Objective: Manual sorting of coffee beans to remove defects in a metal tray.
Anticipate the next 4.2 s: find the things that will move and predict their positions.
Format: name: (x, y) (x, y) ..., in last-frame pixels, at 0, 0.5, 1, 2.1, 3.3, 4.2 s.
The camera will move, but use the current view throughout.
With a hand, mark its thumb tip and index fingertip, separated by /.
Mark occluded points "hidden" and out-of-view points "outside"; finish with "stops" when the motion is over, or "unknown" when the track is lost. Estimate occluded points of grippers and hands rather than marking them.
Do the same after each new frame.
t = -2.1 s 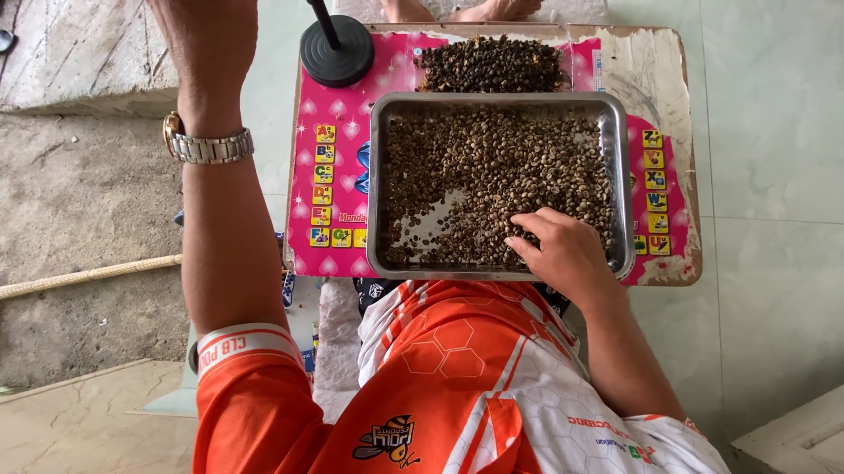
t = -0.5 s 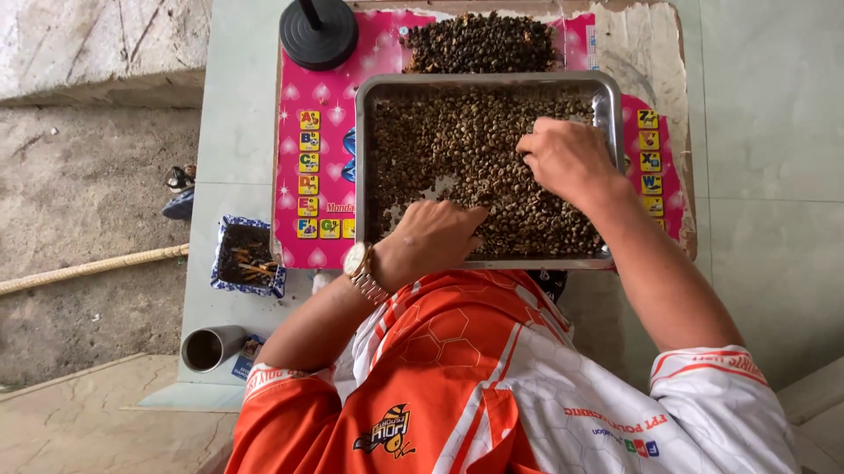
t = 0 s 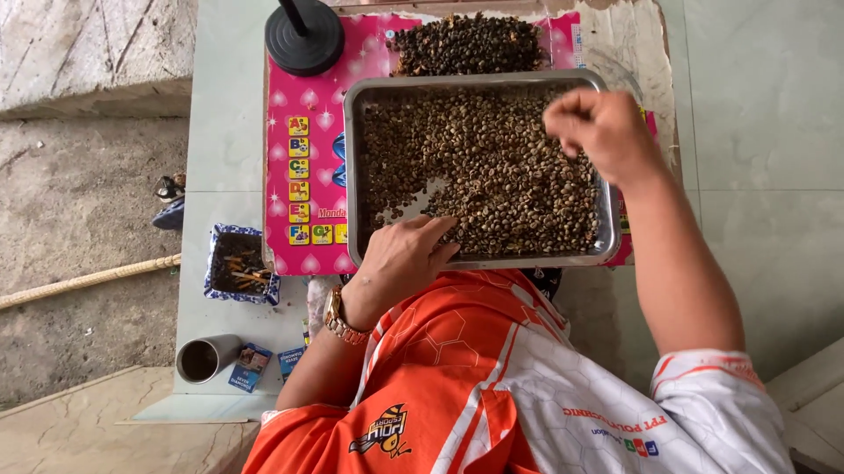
light brown coffee beans: (483, 171) (483, 171) (484, 169) (484, 156) (499, 165) (499, 168)
left hand: (450, 246)/(449, 224) (439, 242)/(438, 224) (445, 247)/(446, 224) (484, 194)/(492, 206) (478, 193)/(472, 200) (516, 220)/(529, 213)
right hand: (548, 122)/(547, 122) (581, 147)/(575, 131) (525, 177)/(511, 165) (541, 179)/(542, 182) (563, 186)/(562, 196) (523, 223)/(525, 228)

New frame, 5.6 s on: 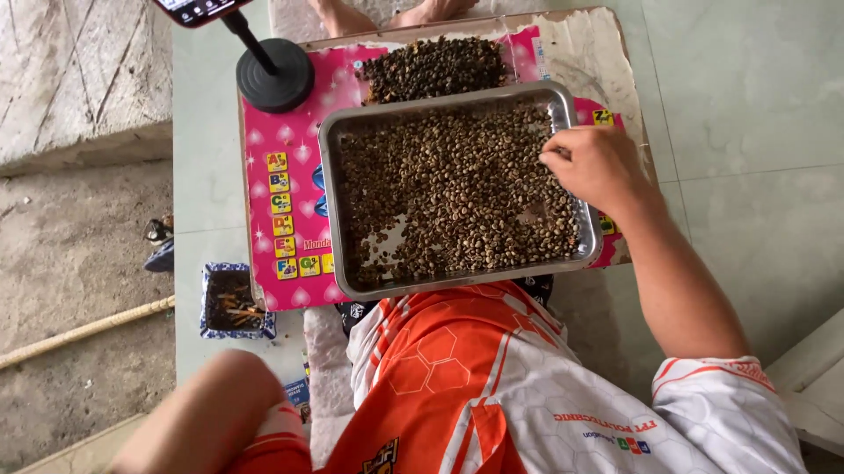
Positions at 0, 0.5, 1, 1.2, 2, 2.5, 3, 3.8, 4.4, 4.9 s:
right hand: (552, 151)/(546, 154) (519, 170)/(511, 166) (490, 171)/(487, 167) (489, 176)/(486, 181) (458, 162)/(456, 163) (484, 229)/(487, 216) (496, 241)/(498, 222) (501, 235)/(491, 216) (494, 247)/(487, 238) (507, 244)/(504, 224)

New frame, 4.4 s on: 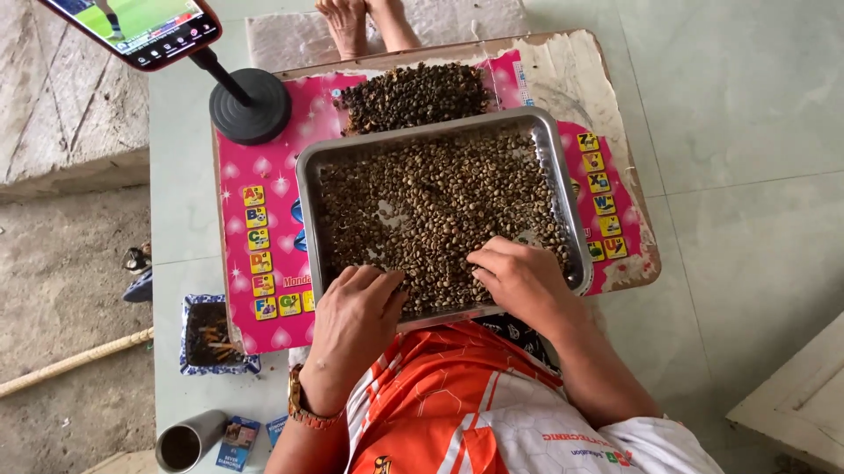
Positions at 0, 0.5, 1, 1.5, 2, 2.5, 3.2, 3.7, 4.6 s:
light brown coffee beans: (443, 215) (443, 215) (443, 208) (470, 209) (461, 204) (443, 217) stops
left hand: (406, 294)/(404, 277) (396, 288)/(395, 270) (432, 275)/(442, 265) (473, 232)/(461, 212) (501, 287)/(479, 244) (442, 320)/(428, 277) (426, 313)/(415, 276) (427, 316)/(418, 280) (429, 315)/(420, 281)
right hand: (478, 270)/(471, 261) (490, 267)/(487, 247) (471, 268)/(463, 254) (511, 269)/(511, 252) (551, 196)/(555, 188) (548, 147)/(547, 152) (488, 71)/(477, 67) (519, 135)/(529, 147) (476, 196)/(474, 176)

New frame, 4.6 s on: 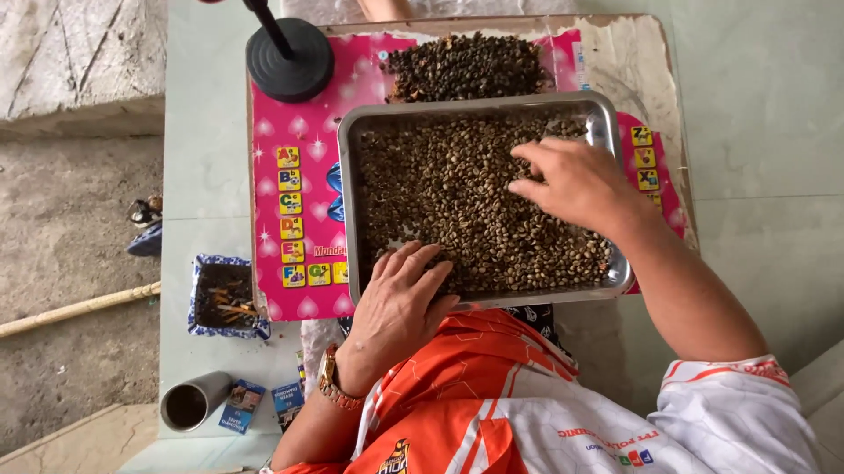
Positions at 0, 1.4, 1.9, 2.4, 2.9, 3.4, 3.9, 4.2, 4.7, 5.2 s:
light brown coffee beans: (483, 203) (480, 204) (487, 214) (489, 198) (504, 211) (488, 205) (476, 208) stops
left hand: (458, 298)/(451, 262) (450, 293)/(448, 264) (436, 263)/(435, 254) (438, 215)/(443, 219) (503, 237)/(487, 174) (453, 292)/(459, 265) (430, 280)/(430, 271) (431, 282)/(433, 270) (429, 280)/(430, 273) (423, 281)/(426, 276)
right hand: (518, 180)/(516, 158) (541, 234)/(524, 224) (523, 242)/(515, 229) (526, 225)/(517, 214) (543, 215)/(546, 192) (525, 195)/(520, 182) (489, 153)/(486, 152) (495, 158)/(489, 153) (497, 141)/(497, 145) (520, 62)/(507, 50)

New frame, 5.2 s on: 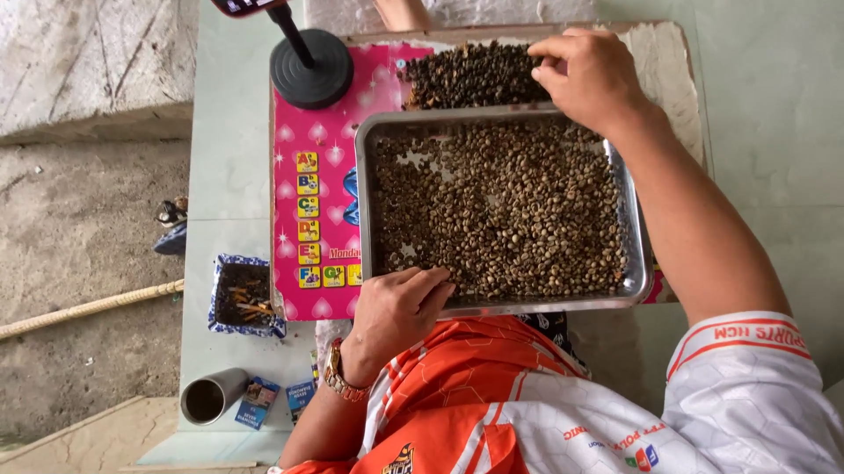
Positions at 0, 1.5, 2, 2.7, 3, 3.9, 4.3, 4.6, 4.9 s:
left hand: (442, 282)/(445, 277) (484, 304)/(466, 271) (503, 305)/(492, 305) (454, 288)/(456, 276) (459, 292)/(459, 278) (453, 285)/(457, 277) stops
right hand: (543, 64)/(530, 51) (479, 215)/(460, 197) (551, 268)/(536, 271) (532, 253)/(527, 256) (516, 262)/(515, 263) (548, 86)/(548, 99) (578, 91)/(575, 108) (588, 172)/(580, 172) (559, 171)/(558, 172)

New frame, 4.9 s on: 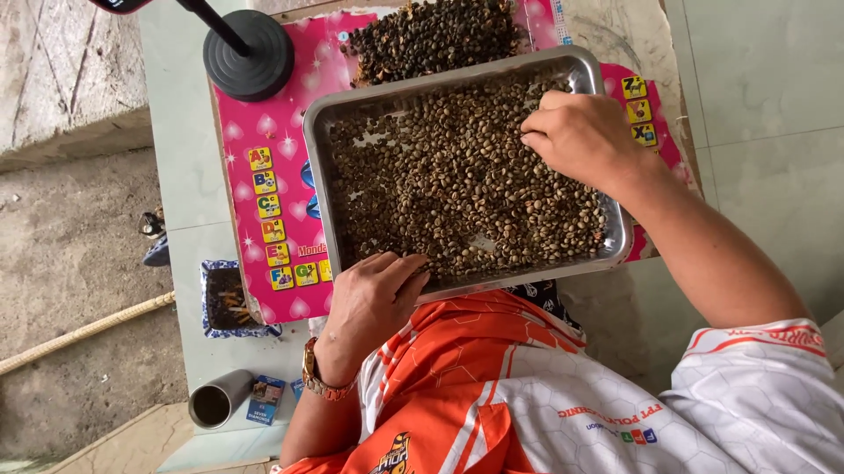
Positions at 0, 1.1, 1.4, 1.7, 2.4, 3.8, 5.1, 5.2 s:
left hand: (421, 274)/(424, 261) (421, 275)/(424, 262) (430, 281)/(433, 268) (432, 279)/(435, 263) (447, 274)/(447, 262) (451, 274)/(452, 261) (438, 277)/(437, 266) (435, 272)/(430, 270)
right hand: (528, 134)/(529, 134) (549, 65)/(531, 51) (580, 142)/(578, 146) (530, 185)/(509, 170) (518, 221)/(494, 216) (536, 118)/(541, 128) (497, 28)/(501, 40) (494, 18)/(496, 30)

